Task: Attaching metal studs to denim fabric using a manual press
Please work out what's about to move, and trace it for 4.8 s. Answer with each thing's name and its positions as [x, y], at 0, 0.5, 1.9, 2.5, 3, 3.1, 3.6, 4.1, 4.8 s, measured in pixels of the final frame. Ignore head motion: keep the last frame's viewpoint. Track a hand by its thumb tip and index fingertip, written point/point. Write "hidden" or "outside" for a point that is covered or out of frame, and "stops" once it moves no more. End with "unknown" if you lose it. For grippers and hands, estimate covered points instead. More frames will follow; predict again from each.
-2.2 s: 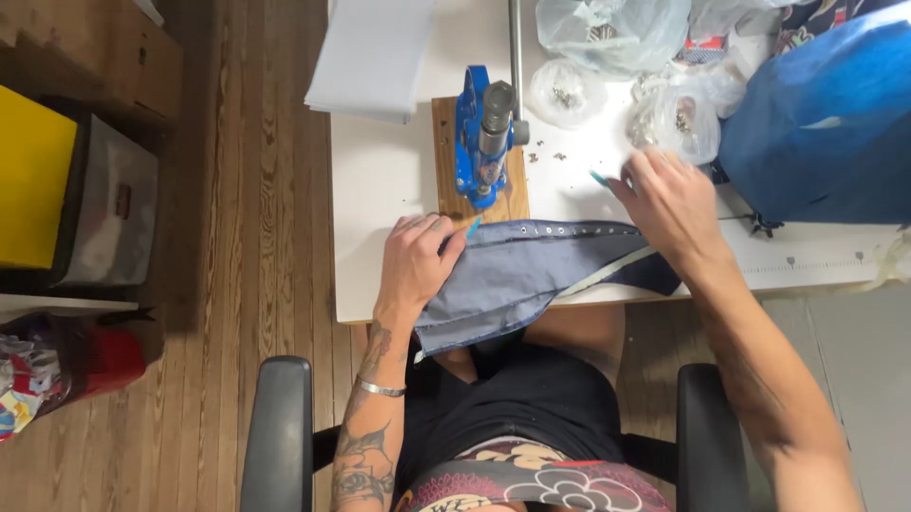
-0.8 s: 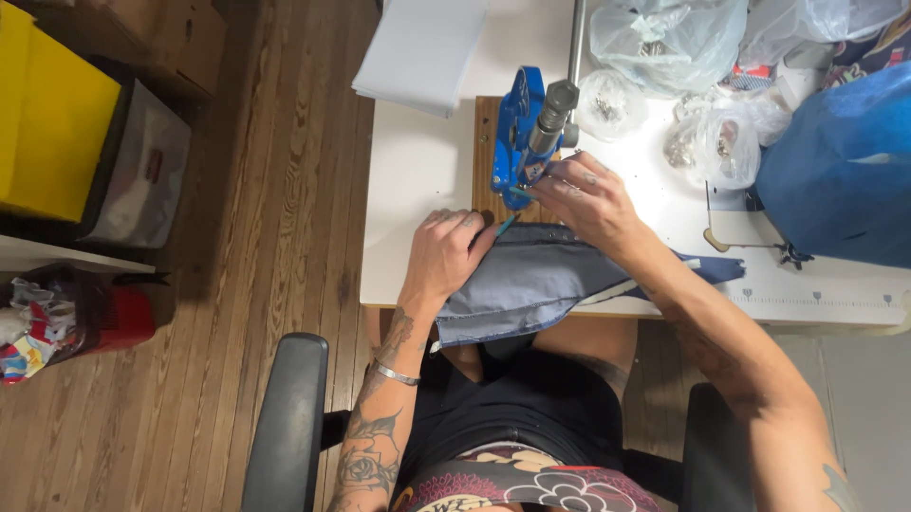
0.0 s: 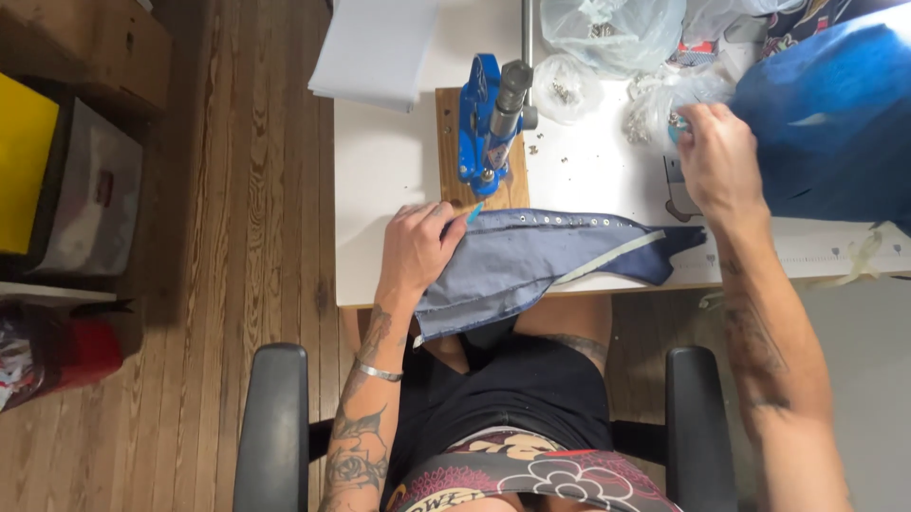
right hand: [689, 135]/[679, 110] [578, 82]/[576, 80] [576, 104]/[576, 98] [565, 125]/[547, 76] [574, 97]/[551, 89] [562, 105]/[548, 96] [571, 88]/[557, 94] [539, 85]/[536, 78] [559, 85]/[550, 99]

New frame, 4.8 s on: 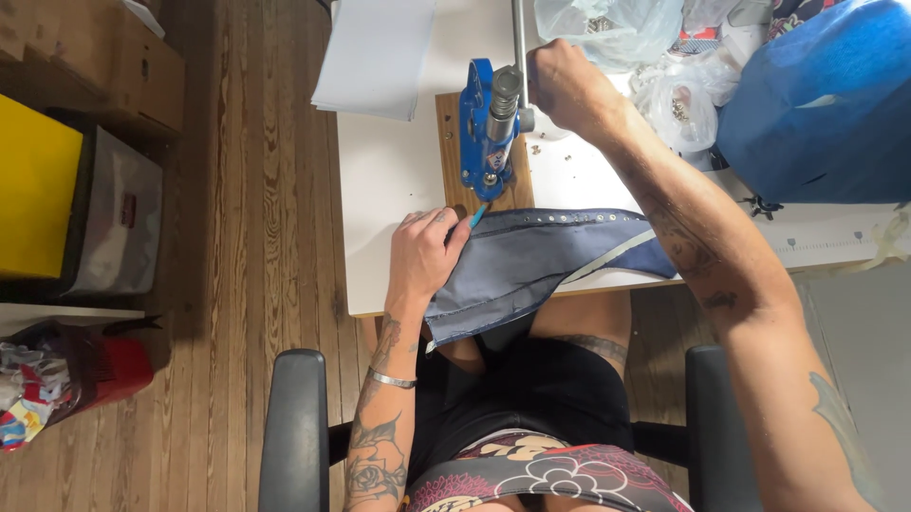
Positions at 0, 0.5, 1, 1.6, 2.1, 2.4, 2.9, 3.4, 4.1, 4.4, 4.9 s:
blue denim fabric piece: [527, 263] [525, 261] [534, 257] [523, 261] [507, 261] [519, 254] [512, 258] [507, 260] [510, 265] stops
left hand: [468, 219]/[446, 240] [466, 221]/[451, 236] [472, 215]/[455, 232] [478, 227]/[451, 241] [448, 221]/[426, 229] [477, 223]/[448, 199] [476, 233]/[452, 201] [469, 231]/[447, 204] [474, 239]/[452, 209] [476, 236]/[460, 207] [478, 230]/[451, 205]
right hand: [560, 81]/[551, 95] [568, 113]/[555, 107] [665, 204]/[660, 192] [617, 239]/[597, 208] [640, 202]/[637, 163] [612, 204]/[617, 186] [563, 157]/[570, 144] [546, 169]/[545, 164] [502, 171]/[506, 162] [636, 166]/[632, 159] [638, 171]/[643, 149]

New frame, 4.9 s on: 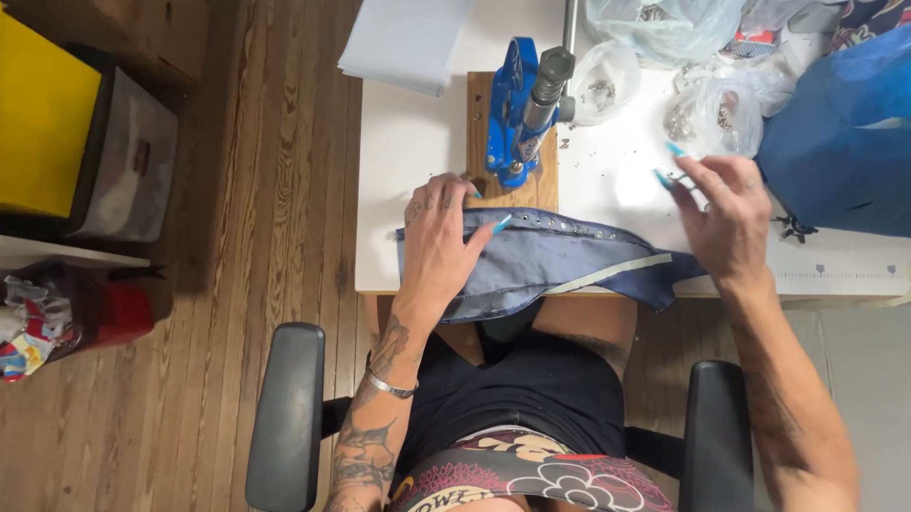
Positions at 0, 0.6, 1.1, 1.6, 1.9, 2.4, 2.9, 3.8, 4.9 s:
blue denim fabric piece: [530, 260] [511, 232] [503, 211] [507, 208] [521, 207] [541, 209] [552, 209] [537, 223] [511, 210]
left hand: [496, 221]/[472, 193] [489, 176]/[496, 171] [481, 146]/[483, 151] [492, 156]/[489, 131] [531, 159]/[523, 154] [530, 166]/[515, 158] [533, 163]/[523, 159] [531, 178]/[527, 161] [521, 169]/[512, 156]
right hand: [671, 178]/[680, 156] [548, 168]/[548, 176] [542, 149]/[545, 166] [532, 161]/[538, 173] [540, 172]/[541, 179] [637, 221]/[621, 191] [665, 288]/[669, 278] [814, 258]/[808, 256] [512, 165]/[526, 170]

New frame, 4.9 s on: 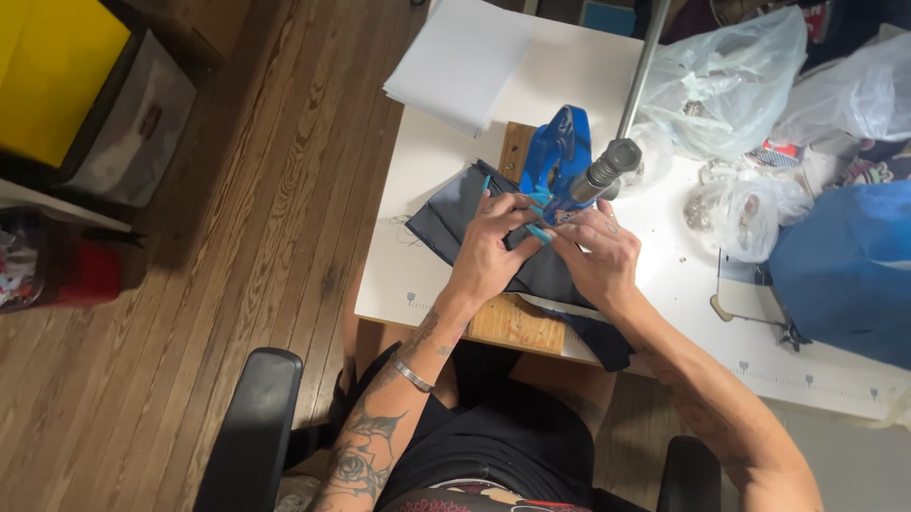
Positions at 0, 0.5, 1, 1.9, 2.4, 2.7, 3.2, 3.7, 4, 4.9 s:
blue denim fabric piece: [532, 270] [534, 268] [535, 266] [536, 271] [539, 273] [540, 274] [539, 269] [535, 265] [540, 262] [507, 263]
metal press lever: [645, 64] [645, 64] [645, 64] [645, 64] [645, 64] [649, 118] [656, 222] [625, 255] [653, 75] [650, 100]
left hand: [551, 233]/[544, 218] [552, 239]/[549, 219] [554, 235]/[551, 215] [557, 235]/[550, 217] [549, 230]/[548, 211] [541, 236]/[543, 221] [542, 236]/[540, 223] [541, 237]/[544, 222] [545, 235]/[542, 218] [500, 192]/[472, 199]
right hand: [543, 227]/[555, 235] [549, 221]/[553, 224] [544, 225]/[546, 212] [530, 225]/[541, 213] [596, 219]/[605, 167] unknown

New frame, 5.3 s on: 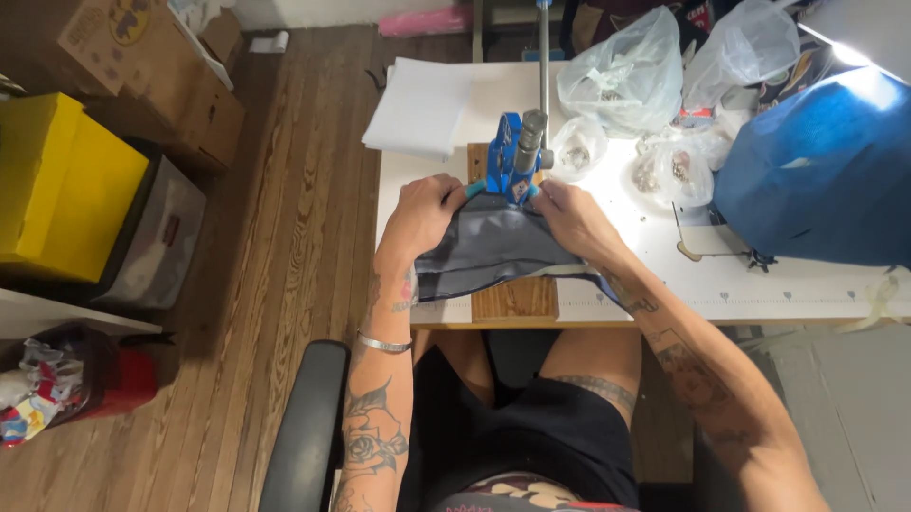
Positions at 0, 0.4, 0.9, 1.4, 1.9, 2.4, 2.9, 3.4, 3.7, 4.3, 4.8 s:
blue denim fabric piece: [495, 245] [560, 314] [571, 287] [547, 284] [546, 286] [531, 283] [521, 271] [520, 258] [520, 257] stops
left hand: [467, 190]/[459, 215] [501, 271]/[489, 285] [512, 253]/[492, 269] [506, 247]/[487, 261] [503, 246]/[487, 258] [490, 236]/[482, 243] [491, 214]/[492, 225] [489, 196]/[488, 210] [489, 198]/[488, 209] [490, 204]/[504, 185] [519, 210]/[514, 199]
right hand: [536, 195]/[538, 208] [651, 269]/[669, 276] [646, 218]/[663, 219] [563, 206]/[563, 208] [507, 201]/[513, 200] [561, 241]/[566, 240] [539, 209]/[541, 220] [538, 195]/[543, 203] [537, 199]/[545, 204] [529, 208]/[533, 209] [545, 216]/[553, 212]

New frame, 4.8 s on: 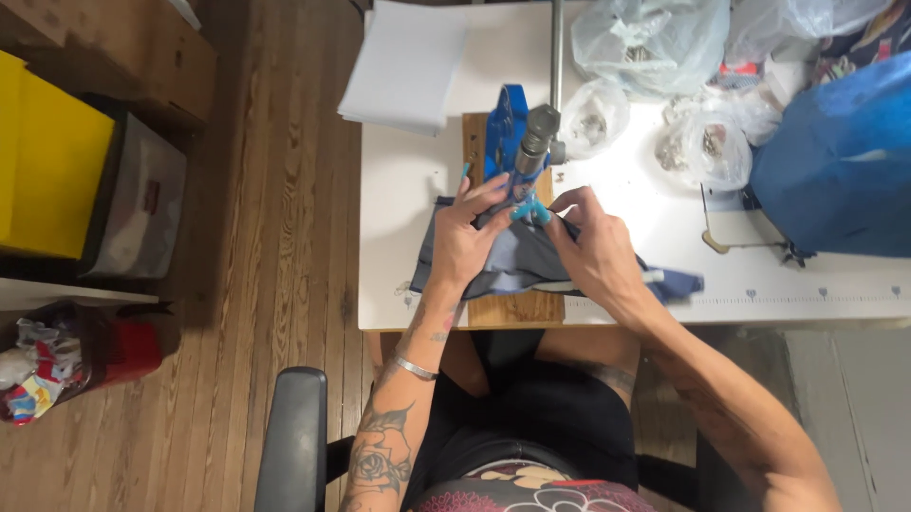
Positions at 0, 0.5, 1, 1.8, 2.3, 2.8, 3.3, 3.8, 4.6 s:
blue denim fabric piece: [518, 256] [529, 254] [525, 258] [542, 252] [547, 254] [542, 254] [545, 255] [535, 256] [500, 251]
right hand: [550, 217]/[560, 210] [591, 219]/[599, 212] [570, 268]/[568, 261] [688, 278]/[668, 253] [712, 312]/[710, 278] [687, 328]/[694, 316] [689, 322]/[688, 326] [759, 268]/[755, 277] [509, 199]/[523, 212]

